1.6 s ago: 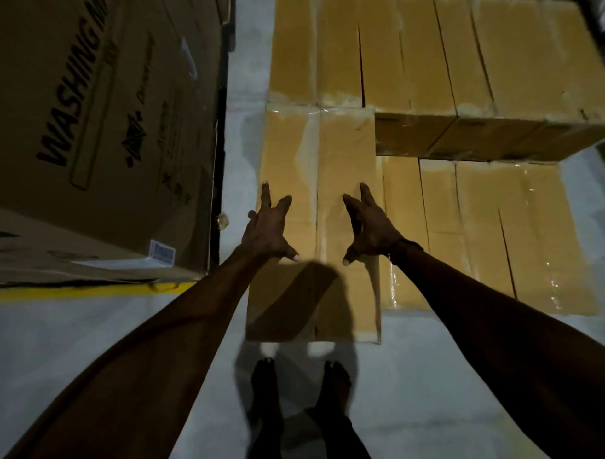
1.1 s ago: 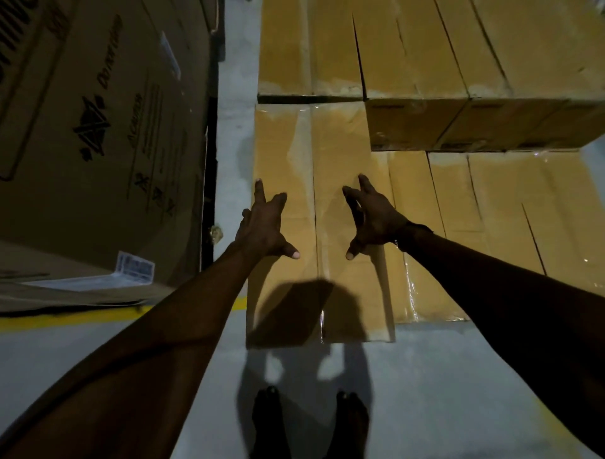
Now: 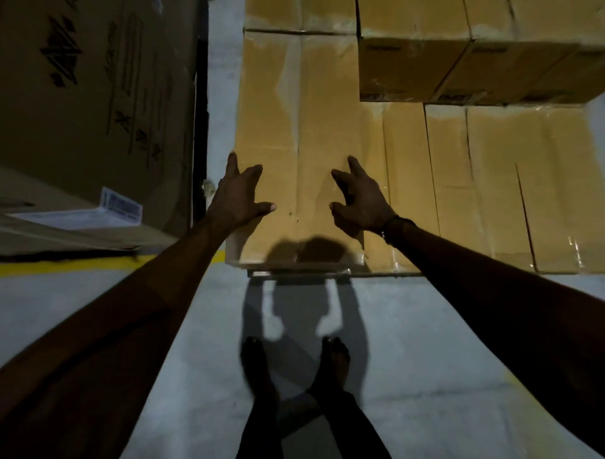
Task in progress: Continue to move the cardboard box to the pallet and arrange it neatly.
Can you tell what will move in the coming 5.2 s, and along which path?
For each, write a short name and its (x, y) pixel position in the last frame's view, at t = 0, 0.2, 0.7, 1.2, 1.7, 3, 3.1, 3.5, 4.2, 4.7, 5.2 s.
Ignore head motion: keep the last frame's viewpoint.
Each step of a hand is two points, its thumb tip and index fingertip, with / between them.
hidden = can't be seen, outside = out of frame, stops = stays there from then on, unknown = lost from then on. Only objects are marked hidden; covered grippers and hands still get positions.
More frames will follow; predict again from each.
brown cardboard box with clear tape: (299, 151) (298, 150) (305, 161) (303, 163) (305, 163) (297, 136) stops
left hand: (276, 210)/(255, 167) (268, 236)/(247, 194) (270, 256)/(251, 219) (268, 253)/(250, 214) (276, 252)/(252, 213) unknown
right hand: (332, 208)/(338, 171) (336, 242)/(342, 203) (348, 257)/(357, 219) (345, 256)/(354, 219) (346, 250)/(356, 214) unknown

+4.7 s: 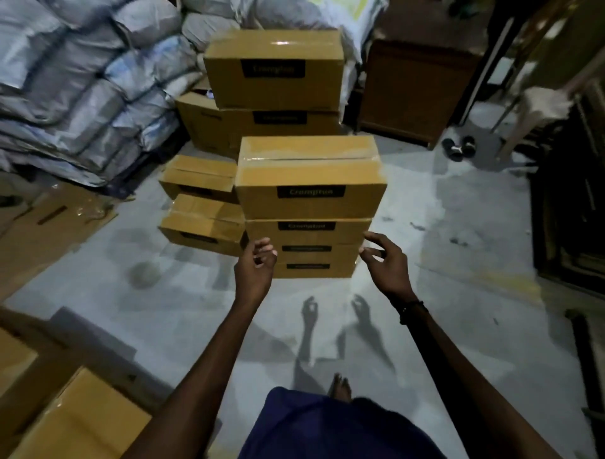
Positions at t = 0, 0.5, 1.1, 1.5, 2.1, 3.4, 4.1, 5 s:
brown cardboard box with clear tape: (310, 176) (310, 176) (308, 173) (310, 176) (306, 179) outside outside outside
left hand: (274, 253)/(270, 244) (316, 179)/(301, 171) (344, 161)/(309, 163) (355, 156)/(313, 169) (352, 167)/(313, 175) outside unknown
right hand: (362, 250)/(363, 236) (369, 153)/(366, 141) (350, 145)/(325, 132) (352, 144)/(313, 137) (350, 147)/(310, 143) outside outside outside

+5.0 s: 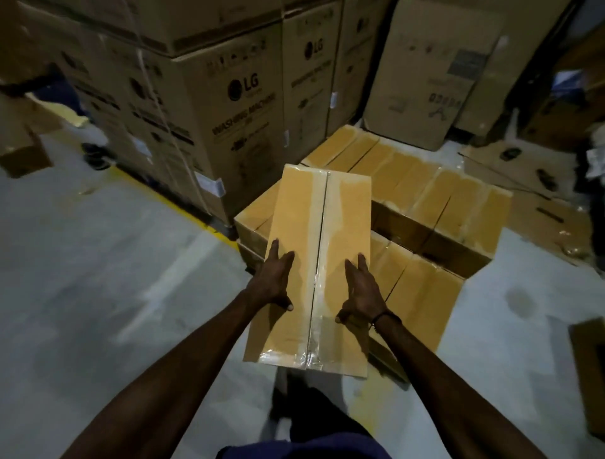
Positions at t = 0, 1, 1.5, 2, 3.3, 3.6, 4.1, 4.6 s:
brown cardboard box with clear tape: (317, 265) (336, 247) (337, 250) (338, 250) (341, 239) (340, 242) (339, 242) (340, 235)
left hand: (297, 311)/(289, 249) (304, 237)/(311, 213) (299, 233)/(310, 213) (304, 232)/(310, 213) (275, 252)/(284, 235) stops
right hand: (333, 320)/(350, 260) (322, 250)/(345, 226) (318, 251)/(342, 230) (320, 252)/(342, 233) (299, 266)/(323, 255) (301, 266)/(325, 255) stops

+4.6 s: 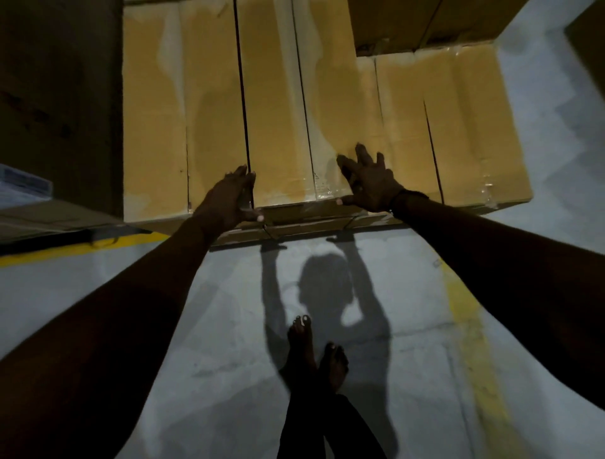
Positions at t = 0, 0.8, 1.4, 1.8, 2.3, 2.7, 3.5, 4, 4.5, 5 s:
left hand: (264, 219)/(251, 174) outside outside outside outside outside outside outside outside outside
right hand: (335, 201)/(342, 153) outside unknown

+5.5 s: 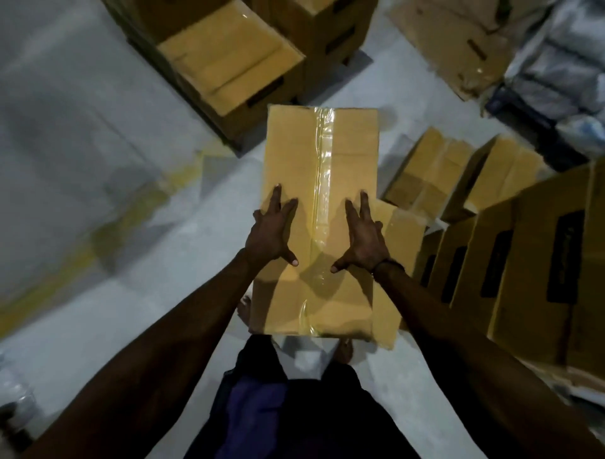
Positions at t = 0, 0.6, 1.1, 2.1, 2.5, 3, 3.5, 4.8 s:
brown cardboard box with yellowish tape: (319, 220) (129, 130) outside outside outside outside (191, 0) (209, 20)
left hand: (302, 269)/(293, 201) (103, 186)/(49, 104) outside outside outside outside outside outside
right hand: (326, 278)/(348, 200) (130, 176)/(115, 71) outside outside outside outside outside (174, 16)/(198, 9)

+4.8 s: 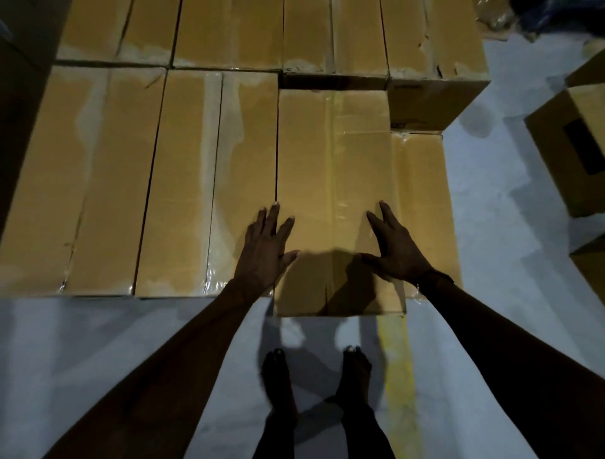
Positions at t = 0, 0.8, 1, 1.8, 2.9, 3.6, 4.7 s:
brown cardboard box with yellowish tape: (337, 201) (334, 191) (334, 185) (335, 184) (324, 166) (324, 166) hidden
left hand: (300, 249)/(290, 214) (287, 315)/(280, 256) (286, 307)/(279, 255) (279, 301)/(279, 250) outside unknown
right hand: (356, 256)/(371, 210) (359, 296)/(381, 259) (359, 288)/(382, 250) (358, 283)/(380, 246) unknown

